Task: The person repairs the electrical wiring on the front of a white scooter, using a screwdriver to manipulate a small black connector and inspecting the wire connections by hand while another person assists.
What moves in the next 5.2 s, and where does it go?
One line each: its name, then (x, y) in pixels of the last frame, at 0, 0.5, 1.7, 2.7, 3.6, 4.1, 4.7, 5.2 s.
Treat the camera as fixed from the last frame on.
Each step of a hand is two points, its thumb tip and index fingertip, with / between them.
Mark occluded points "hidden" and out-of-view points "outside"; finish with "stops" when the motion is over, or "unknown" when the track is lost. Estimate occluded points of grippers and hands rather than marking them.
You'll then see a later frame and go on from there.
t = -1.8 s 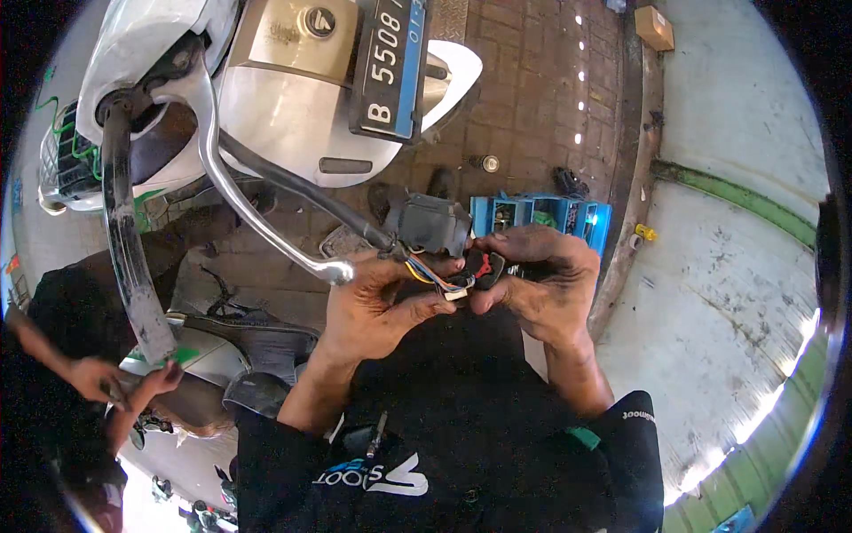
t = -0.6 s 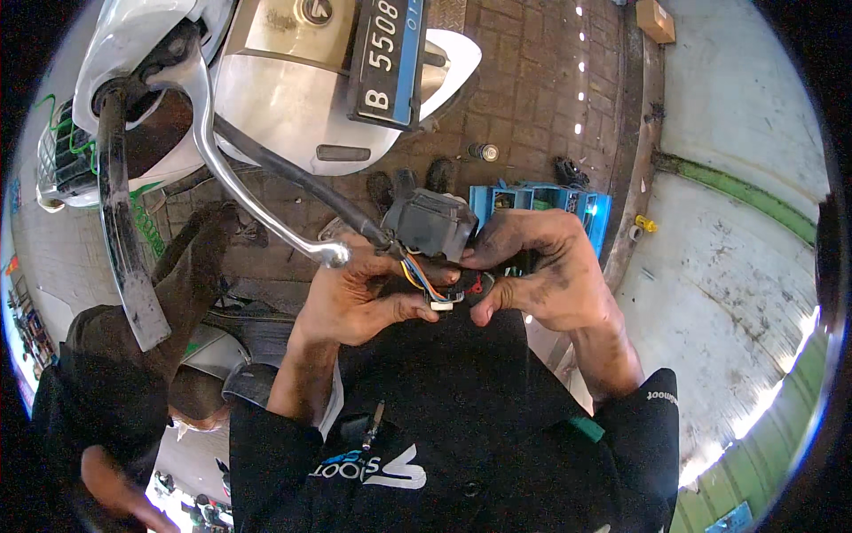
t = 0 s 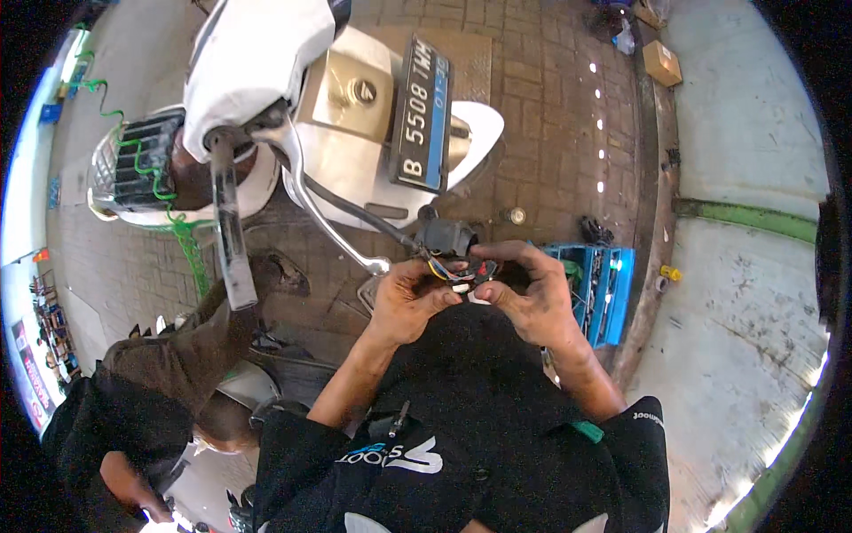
black handlebar switch assembly with wires: (454, 256) (433, 268) (451, 238) (462, 237) (461, 252) (459, 256) stops
left hand: (456, 297)/(459, 266) (433, 303)/(442, 277) (456, 272)/(465, 248) (465, 262)/(475, 235) (462, 276)/(470, 246) (460, 284)/(468, 254) (457, 284)/(463, 258) (455, 285)/(461, 259)
right hand: (477, 289)/(479, 252) (464, 308)/(454, 282) (492, 246)/(470, 236) (504, 253)/(477, 231) (499, 261)/(471, 238) (495, 269)/(471, 243) (497, 265)/(469, 250) (494, 271)/(464, 253)

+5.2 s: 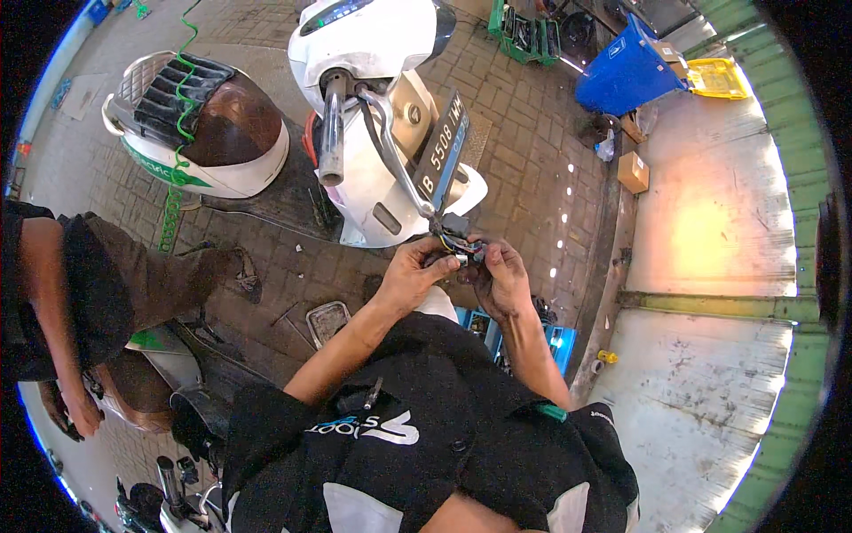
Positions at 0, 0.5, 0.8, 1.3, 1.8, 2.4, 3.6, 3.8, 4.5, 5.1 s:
black handlebar switch assembly with wires: (461, 240) (461, 240) (461, 240) (461, 239) (462, 239) (458, 232) (449, 222) (456, 225) (436, 244) (452, 235)
left hand: (457, 263)/(463, 247) (457, 264)/(462, 248) (459, 263)/(464, 246) (458, 260)/(463, 245) (460, 261)/(464, 248) (458, 253)/(463, 239) (386, 244)/(384, 233) (384, 245)/(381, 234) (442, 262)/(432, 214) (452, 253)/(449, 219)
right hand: (495, 249)/(468, 241) (488, 254)/(468, 240) (492, 248)/(471, 239) (489, 252)/(470, 238) (496, 252)/(469, 239) (485, 247)/(469, 233) (498, 193)/(480, 189) (505, 196)/(484, 191) (439, 244)/(437, 225) (477, 223)/(468, 219)

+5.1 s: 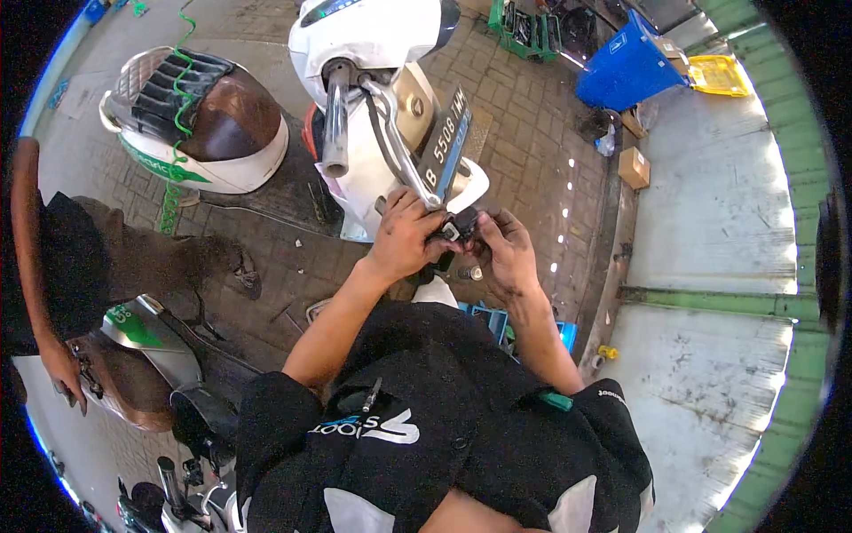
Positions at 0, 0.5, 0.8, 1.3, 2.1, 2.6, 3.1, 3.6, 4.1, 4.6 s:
right hand: (481, 217)/(472, 213) (470, 232)/(471, 222) (458, 233)/(464, 220) (468, 235)/(461, 226) (478, 227)/(466, 223) stops

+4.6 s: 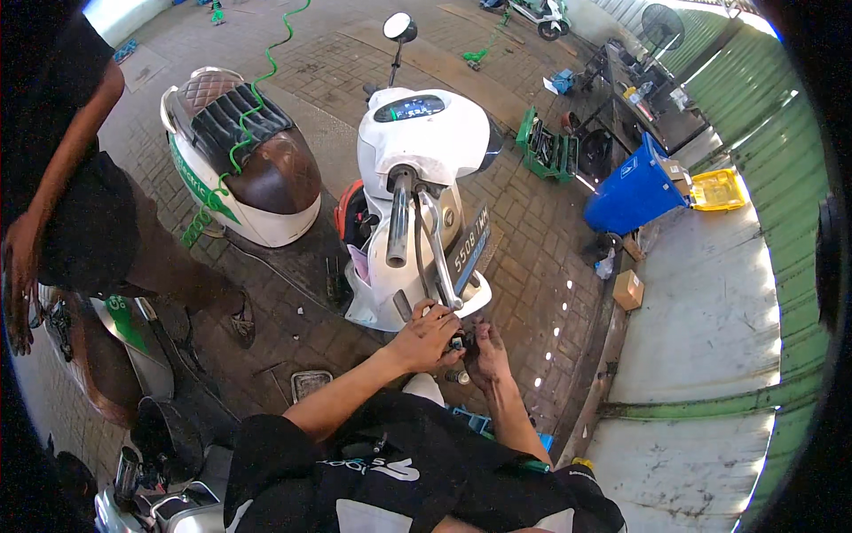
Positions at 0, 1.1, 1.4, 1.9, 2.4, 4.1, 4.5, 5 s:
black handlebar switch assembly with wires: (462, 341) (462, 340) (460, 342) (467, 341) (474, 339) (469, 342) (476, 342) (478, 348)
left hand: (460, 354)/(459, 325) (455, 354)/(456, 326) (459, 358)/(458, 330) (460, 354)/(458, 330) (465, 345)/(465, 328) (456, 349)/(457, 334) (459, 354)/(463, 338) (459, 360)/(464, 347)
right hand: (481, 329)/(472, 321) (486, 336)/(483, 329) (468, 347)/(477, 331) (493, 329)/(476, 324) (504, 325)/(481, 322) (493, 327)/(486, 320) (494, 337)/(488, 327) (490, 363)/(489, 334)

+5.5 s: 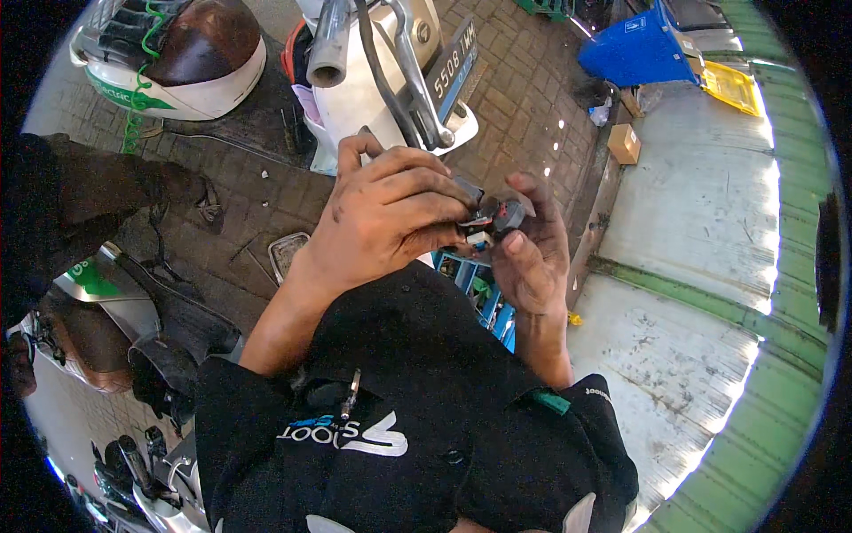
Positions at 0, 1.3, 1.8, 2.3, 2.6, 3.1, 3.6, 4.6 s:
left hand: (453, 242)/(450, 214) (469, 244)/(475, 210) (474, 247)/(477, 211) (467, 253)/(482, 232) (459, 253)/(473, 240) (460, 259)/(465, 238) (461, 256)/(471, 233) (463, 245)/(465, 206)
right hand: (520, 236)/(501, 185) (494, 243)/(509, 210) (499, 243)/(511, 201) (503, 277)/(532, 236) (473, 281)/(508, 261) (480, 281)/(511, 261) (472, 276)/(509, 240) (498, 236)/(510, 193)

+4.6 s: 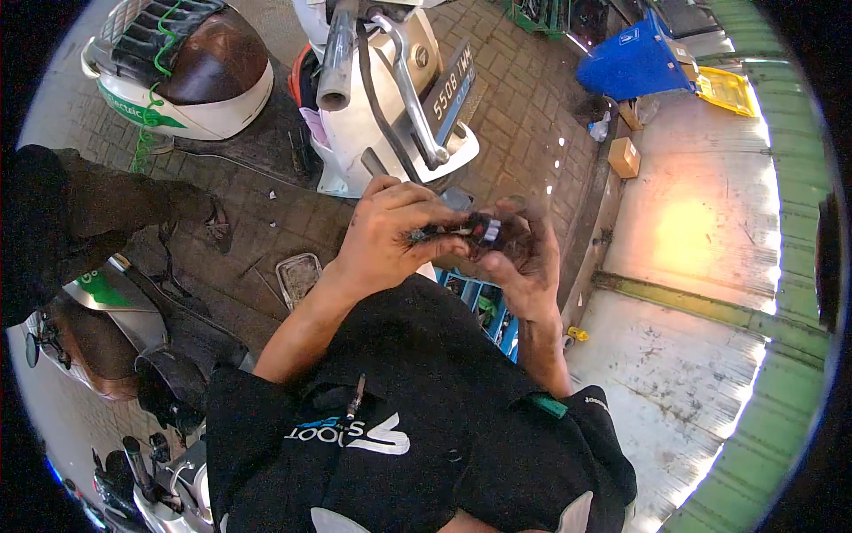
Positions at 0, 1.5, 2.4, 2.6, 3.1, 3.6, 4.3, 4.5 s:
left hand: (459, 255)/(461, 218) (462, 204)/(455, 192) (473, 184)/(456, 178) (469, 177)/(458, 171) (463, 154)/(455, 158) (459, 157)/(452, 161) (461, 182)/(451, 177) (461, 193)/(453, 183)
right hand: (491, 245)/(503, 205) (521, 199)/(497, 176) (517, 193)/(491, 196) (515, 195)/(498, 194) (486, 223)/(503, 195) (501, 214)/(496, 208) (481, 244)/(504, 195) (476, 247)/(506, 212)

